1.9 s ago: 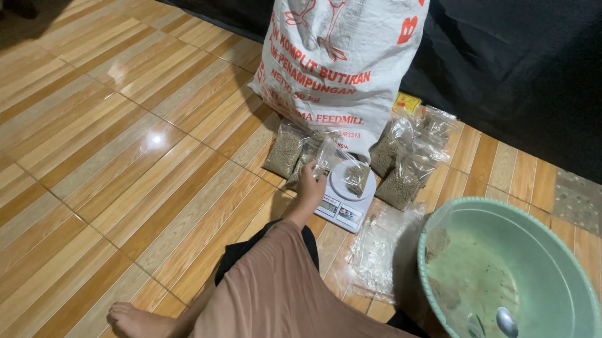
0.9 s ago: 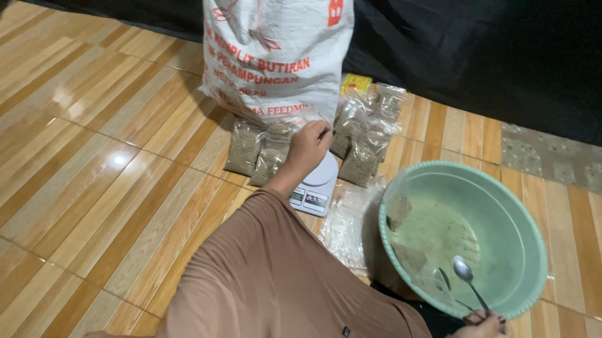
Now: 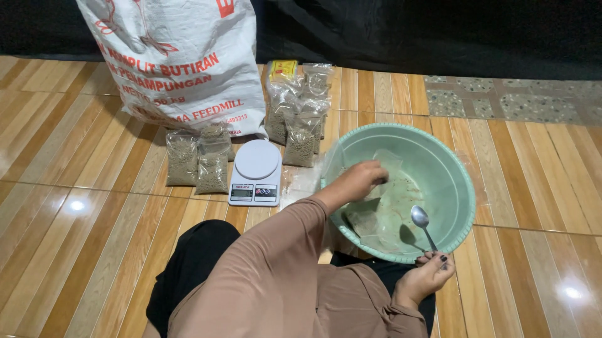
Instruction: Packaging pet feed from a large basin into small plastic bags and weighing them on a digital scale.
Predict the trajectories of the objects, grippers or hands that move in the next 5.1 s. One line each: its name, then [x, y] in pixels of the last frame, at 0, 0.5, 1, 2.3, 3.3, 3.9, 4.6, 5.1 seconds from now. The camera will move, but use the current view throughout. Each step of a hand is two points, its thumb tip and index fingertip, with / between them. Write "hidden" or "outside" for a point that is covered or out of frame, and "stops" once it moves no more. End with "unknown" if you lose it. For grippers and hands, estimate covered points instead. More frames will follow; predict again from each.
metal spoon: [423, 225] [418, 219] [386, 214] [383, 210] [382, 218] [400, 232] [378, 202] [400, 211]
small clear bag of feed: [384, 180] [375, 207] [368, 210] [367, 215] [371, 221] [366, 225] stops
small clear bag of feed: [333, 166] [333, 166] [333, 166] [343, 183] [357, 187] [355, 191] stops
left hand: [381, 181]/[385, 181] [366, 223]/[379, 216] [369, 236]/[378, 233] [344, 168]/[345, 167] [355, 204]/[361, 197] [354, 213]/[360, 205] stops
right hand: [443, 258]/[440, 254] [433, 263]/[431, 257] [393, 227]/[390, 219] [388, 223]/[385, 215] [408, 229]/[399, 226] [439, 260]/[433, 254] [409, 219]/[401, 213] [419, 236]/[412, 232]

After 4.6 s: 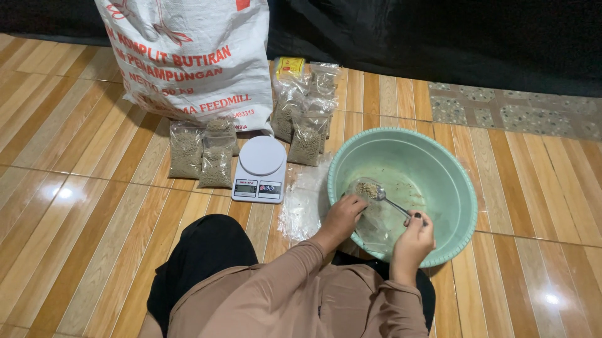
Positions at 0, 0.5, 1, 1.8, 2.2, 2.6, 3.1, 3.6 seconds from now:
metal spoon: [388, 200] [410, 210] [389, 211] [385, 218] [400, 229] [413, 237] [391, 201] [399, 205]
left hand: [360, 213]/[366, 205] [360, 210]/[367, 204] [361, 208]/[368, 203] [361, 207]/[367, 202] [360, 210]/[365, 203] [358, 211]/[365, 203] [360, 208]/[365, 204] [355, 202]/[361, 192]
right hand: [419, 218]/[410, 212] [429, 235]/[422, 231] [399, 219]/[395, 215] [416, 230]/[408, 227] [435, 251]/[431, 246] [456, 264]/[450, 257] [427, 215]/[420, 211] [420, 237]/[413, 226]

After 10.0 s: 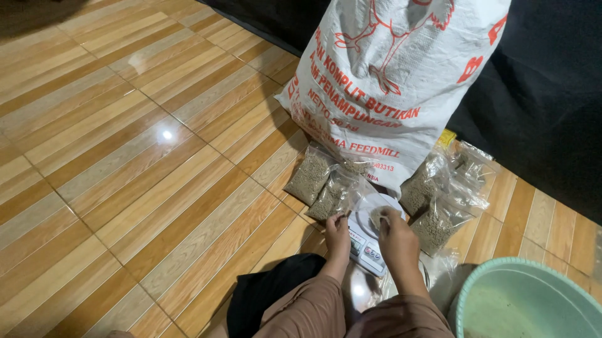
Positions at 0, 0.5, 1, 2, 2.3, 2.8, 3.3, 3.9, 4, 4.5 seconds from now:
metal spoon: hidden hidden [425, 206] hidden hidden hidden [432, 216] [434, 214] stops
small clear bag of feed: [372, 212] [360, 205] [376, 201] [374, 214] [376, 219] [380, 220] [382, 223] [389, 222] [388, 221] [388, 212]
left hand: [344, 218]/[343, 215] [348, 219]/[348, 217] [360, 227]/[355, 220] [372, 229]/[370, 234] [364, 223]/[365, 227] [366, 230]/[364, 210] [371, 235]/[369, 213] stops
right hand: [384, 223]/[384, 212] [376, 197]/[366, 189] [403, 202]/[405, 202] [397, 226]/[409, 219] [401, 228]/[406, 234] [416, 216]/[423, 220] [398, 208]/[398, 205] [409, 217]/[417, 203] [409, 214]/[415, 208] [413, 195]/[415, 192]

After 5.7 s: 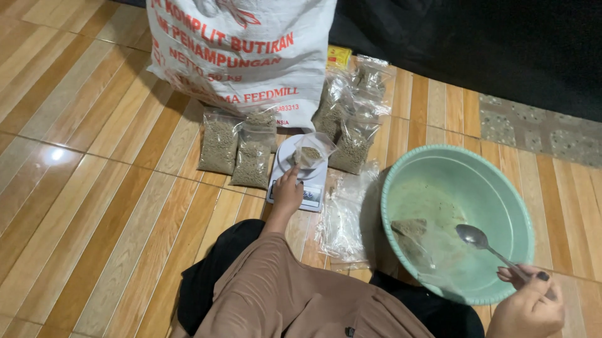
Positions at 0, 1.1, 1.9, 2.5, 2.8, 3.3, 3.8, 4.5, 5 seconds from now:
metal spoon: [489, 249] [431, 239] [426, 236] [443, 253] [450, 264] [462, 280] [439, 232] [346, 140] [366, 158]
left hand: [299, 185]/[298, 166] [298, 187]/[298, 167] [299, 185]/[296, 168] [298, 187]/[298, 168] [298, 187]/[297, 167] [298, 186]/[298, 167] [300, 186]/[299, 166] [301, 181]/[300, 162] [286, 176]/[282, 151]
right hand: [546, 278]/[520, 272] [456, 250]/[448, 246] [438, 235]/[437, 233] [479, 277]/[473, 270] [488, 289]/[484, 285] [513, 311]/[507, 306] [493, 253]/[488, 247] [388, 140]/[384, 138] [398, 177]/[392, 168]

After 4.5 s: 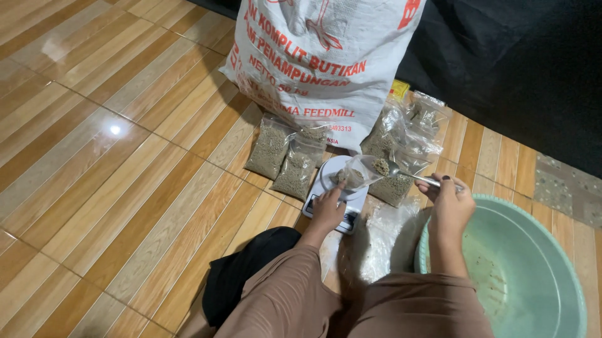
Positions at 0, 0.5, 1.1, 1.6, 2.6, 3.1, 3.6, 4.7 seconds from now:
metal spoon: [400, 172] [426, 195] [496, 291] [517, 337] [470, 295] [470, 300] [474, 311] [483, 317]
left hand: [343, 201]/[344, 183] [330, 194]/[330, 169] [370, 262]/[372, 254] [360, 295]/[362, 294] [358, 275]/[358, 271] [357, 274]/[357, 270] [356, 273]/[357, 271] [319, 226]/[321, 221]
right hand: [446, 180]/[441, 177] [458, 221]/[452, 211] [535, 330]/[522, 320] outside [487, 302]/[483, 297] [496, 315]/[489, 308] outside outside

